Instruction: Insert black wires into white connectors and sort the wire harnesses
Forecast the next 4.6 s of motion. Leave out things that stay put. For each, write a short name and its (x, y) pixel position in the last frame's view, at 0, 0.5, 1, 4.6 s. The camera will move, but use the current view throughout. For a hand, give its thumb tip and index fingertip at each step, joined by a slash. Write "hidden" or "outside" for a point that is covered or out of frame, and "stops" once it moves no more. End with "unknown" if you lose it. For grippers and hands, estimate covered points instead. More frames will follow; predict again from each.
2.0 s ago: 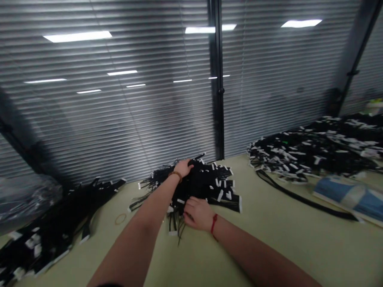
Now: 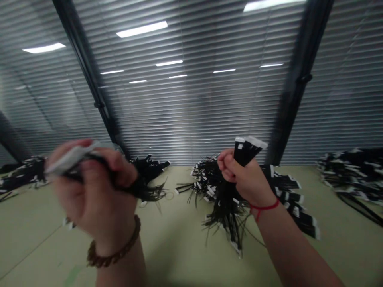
bundle of black wires with white connectors: (235, 179) (227, 201) (245, 196) (168, 194)
right hand: (220, 159)/(217, 160) (204, 187)/(204, 186) (264, 138)/(257, 147) (267, 169)/(274, 171)

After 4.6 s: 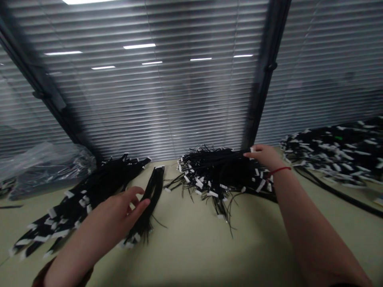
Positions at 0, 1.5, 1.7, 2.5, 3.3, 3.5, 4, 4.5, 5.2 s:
bundle of black wires with white connectors: hidden (140, 243) (136, 236) (132, 218) (98, 235) (107, 226) (169, 210) (160, 216) (141, 235)
left hand: (147, 200)/(145, 197) (165, 190)/(167, 200) (155, 185)/(159, 193) unknown
right hand: (243, 155)/(248, 156) (257, 153)/(257, 151) (259, 130)/(262, 129) (62, 182)/(93, 177) (214, 144)/(216, 144) (223, 131)/(222, 134) (180, 183)/(181, 175) (200, 218)/(205, 224) (249, 233)/(236, 235)

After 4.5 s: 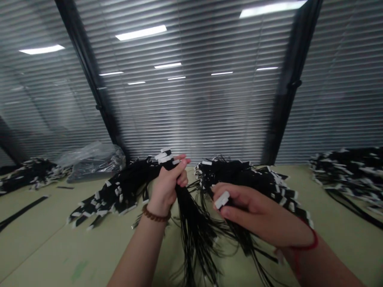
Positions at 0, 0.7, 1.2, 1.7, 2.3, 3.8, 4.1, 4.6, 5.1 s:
bundle of black wires with white connectors: (186, 203) (176, 208) (192, 224) (213, 225) (228, 242) (158, 198) (163, 192) (155, 200) (155, 200)
left hand: (190, 159)/(186, 157) (186, 171)/(182, 171) (215, 183)/(213, 182) (228, 191)/(214, 182) (247, 245)/(234, 175) (173, 190)/(170, 185) (192, 178)/(189, 172) (234, 168)/(230, 162) unknown
right hand: (219, 207)/(222, 214) (258, 220)/(247, 221) (204, 235)/(209, 185) (222, 190)/(215, 181) unknown

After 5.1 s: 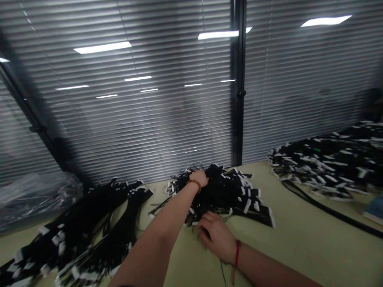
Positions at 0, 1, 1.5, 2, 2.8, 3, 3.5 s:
thick bundle of black wires with white connectors: hidden (208, 193) (196, 214) (187, 221) (174, 231) (169, 233) (173, 228)
right hand: (202, 230)/(197, 232) (199, 165)/(198, 164) (191, 178)/(192, 175) unknown

